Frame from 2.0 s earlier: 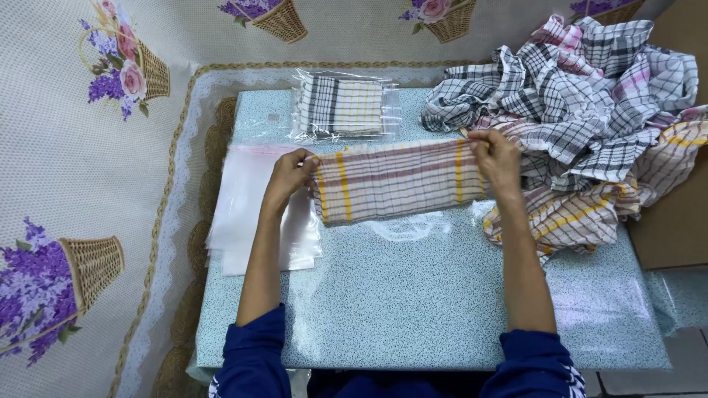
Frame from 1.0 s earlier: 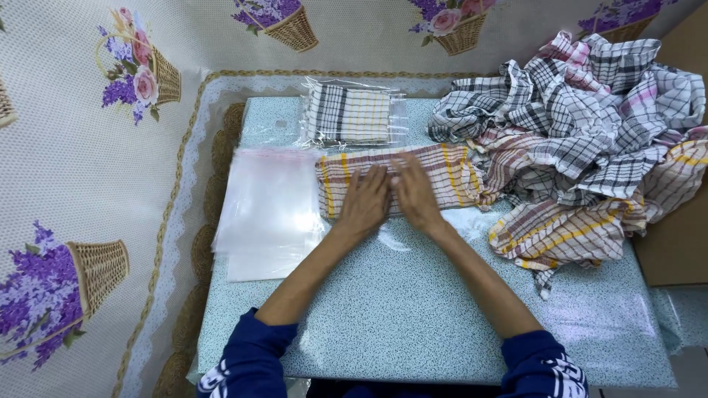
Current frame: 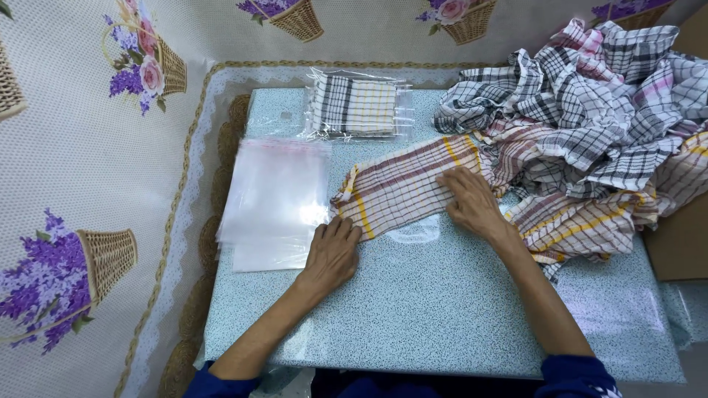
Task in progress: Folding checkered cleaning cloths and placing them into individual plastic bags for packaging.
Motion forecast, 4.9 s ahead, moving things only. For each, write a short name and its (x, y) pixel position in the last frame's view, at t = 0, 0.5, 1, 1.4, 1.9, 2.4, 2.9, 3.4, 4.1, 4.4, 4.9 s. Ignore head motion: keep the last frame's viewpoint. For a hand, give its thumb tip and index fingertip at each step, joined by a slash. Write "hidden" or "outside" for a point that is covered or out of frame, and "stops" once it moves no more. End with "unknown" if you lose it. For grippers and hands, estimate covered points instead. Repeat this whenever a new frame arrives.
white checkered cloth with maroon and yellow stripes: (407, 185) (399, 200) (383, 184) (389, 190) (382, 190) stops
left hand: (350, 251)/(355, 237) (311, 194)/(317, 190) (373, 264)/(387, 251) (349, 234)/(371, 231) (369, 226)/(378, 228) (360, 212)/(358, 202) (364, 220)/(363, 193) (355, 224)/(355, 198) (370, 220)/(371, 208) (376, 223)/(372, 221) (366, 226)/(367, 214)
right hand: (452, 207)/(438, 184) (472, 166)/(465, 162) (446, 138)/(436, 128) (428, 197)/(418, 194) (410, 237)/(407, 237) (415, 216)/(410, 183) (408, 217)/(400, 196) (415, 214)/(406, 204) (390, 222)/(385, 217) stops

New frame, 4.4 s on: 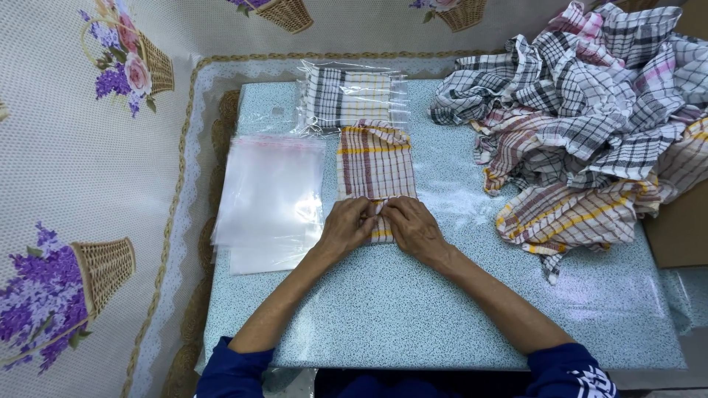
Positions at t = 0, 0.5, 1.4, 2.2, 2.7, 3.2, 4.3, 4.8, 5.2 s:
white checkered cloth with maroon and yellow stripes: (376, 186) (375, 185) (370, 185) (410, 226) (410, 223) (403, 217) (386, 198) (383, 196) (385, 203)
left hand: (374, 219)/(371, 218) (364, 224)/(365, 212) (396, 242)/(387, 206) (388, 201)/(391, 182) (399, 177)/(395, 169) (377, 174)/(380, 154) (353, 151)/(354, 143) (346, 175)/(361, 163) (354, 224)/(360, 218)
right hand: (389, 217)/(383, 213) (390, 217)/(384, 214) (409, 199)/(405, 191) (439, 176)/(431, 159) (428, 166)/(425, 163) (430, 166)/(426, 154) (406, 140)/(402, 128) (429, 166)/(419, 158) (425, 220)/(418, 214)

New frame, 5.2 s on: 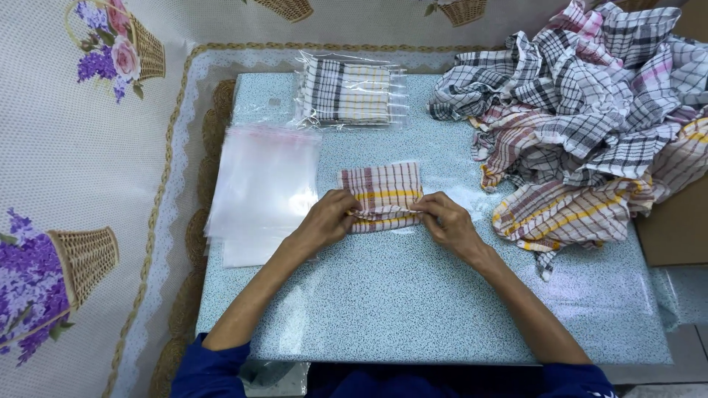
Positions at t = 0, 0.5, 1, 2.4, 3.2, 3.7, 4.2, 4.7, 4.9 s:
white checkered cloth with maroon and yellow stripes: (382, 197) (382, 197) (379, 202) (447, 187) (468, 189) stops
clear plastic bag: hidden hidden hidden (269, 193) (367, 208) (366, 205) (358, 211) stops
left hand: (350, 218)/(356, 212) (362, 232)/(362, 223) (402, 228)/(395, 191) (292, 172)/(272, 155) (394, 231)/(399, 202) (362, 194)/(361, 192) (400, 230)/(385, 207) (381, 211)/(382, 210) (383, 211)/(384, 210)
right hand: (422, 215)/(415, 209) (424, 208)/(423, 213) (395, 172)/(383, 166) (434, 186)/(449, 162) (416, 206)/(407, 195) (405, 215)/(403, 213) (400, 215)/(388, 210) (407, 210)/(396, 205) (407, 214)/(402, 198)

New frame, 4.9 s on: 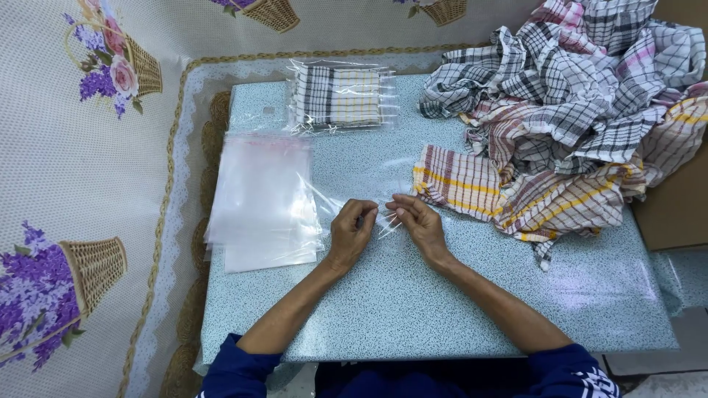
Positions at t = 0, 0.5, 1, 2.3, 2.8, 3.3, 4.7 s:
white checkered cloth with maroon and yellow stripes: (458, 182) (457, 181) (446, 181) (401, 204) (396, 207) stops
clear plastic bag: (348, 210) (342, 202) (334, 199) (332, 197) stops
left hand: (375, 210)/(376, 209) (361, 196)/(365, 197) (361, 193)/(366, 188) (362, 195)/(362, 193) stops
right hand: (398, 211)/(393, 196) (427, 206)/(421, 177) (439, 190)/(432, 181) (364, 218)/(360, 200) (359, 218)/(358, 194) (375, 213)/(362, 210) (363, 231)/(355, 226)

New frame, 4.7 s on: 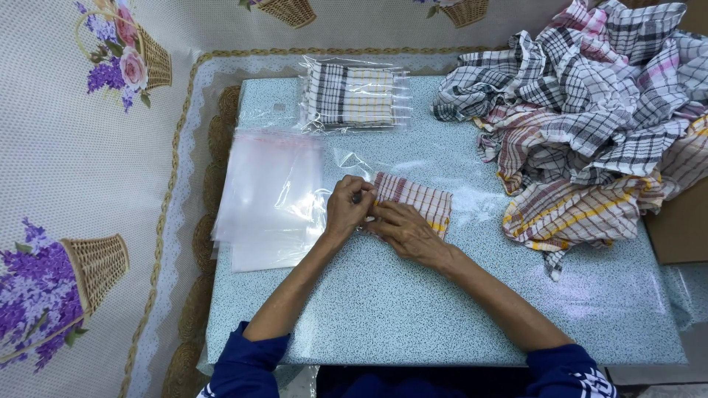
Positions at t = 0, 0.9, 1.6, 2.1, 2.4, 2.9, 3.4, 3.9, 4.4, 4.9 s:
white checkered cloth with maroon and yellow stripes: (409, 209) (388, 208) (403, 202) (401, 203) (401, 203) (398, 203) (379, 196) (369, 193) (382, 207) (393, 214)
clear plastic bag: (341, 197) (331, 190) (340, 191) (338, 191) (340, 192) (339, 191) (334, 189) (334, 188) (342, 197) (365, 203)
left hand: (373, 194)/(373, 192) (299, 164)/(300, 156) (305, 168)/(307, 160) (306, 168)/(307, 161) (305, 169)/(307, 161) (304, 169)/(307, 160) (297, 165)/(299, 157) (305, 168)/(305, 157) (381, 200)/(386, 185) (318, 177)/(322, 166)
right hand: (376, 235)/(367, 229) (364, 225)/(348, 213) (395, 210)/(388, 206) (373, 223)/(375, 216) (387, 211)/(378, 213) (365, 230)/(352, 224) (345, 222)/(332, 213) (336, 223)/(327, 198) (342, 225)/(346, 214) (369, 232)/(352, 207)

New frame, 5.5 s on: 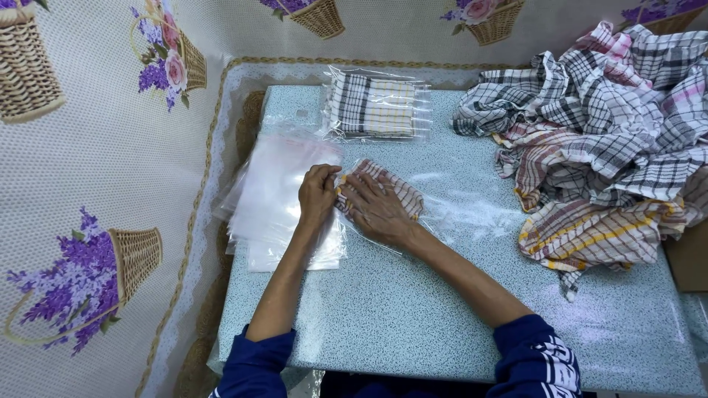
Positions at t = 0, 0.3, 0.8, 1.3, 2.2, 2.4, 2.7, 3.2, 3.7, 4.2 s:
clear plastic bag: (374, 201) (375, 201) (376, 202) (376, 199) (382, 201) (383, 201) (388, 202) stops
left hand: (332, 178)/(341, 171) (330, 179)/(340, 170) (330, 178)/(338, 170) (334, 178)/(342, 170) (346, 184)/(354, 177) (346, 182)/(356, 177) (358, 187)/(354, 178) (369, 194)/(361, 176) (368, 198)/(365, 175) (362, 186)/(355, 166)
right hand: (350, 212)/(337, 186) (367, 194)/(351, 179) (350, 210)/(341, 193) (349, 209)/(338, 190) (366, 219)/(371, 186) (382, 231)/(387, 196) (385, 235)/(381, 203) (399, 231)/(388, 212) (415, 235)/(412, 212) (414, 204)/(420, 185)

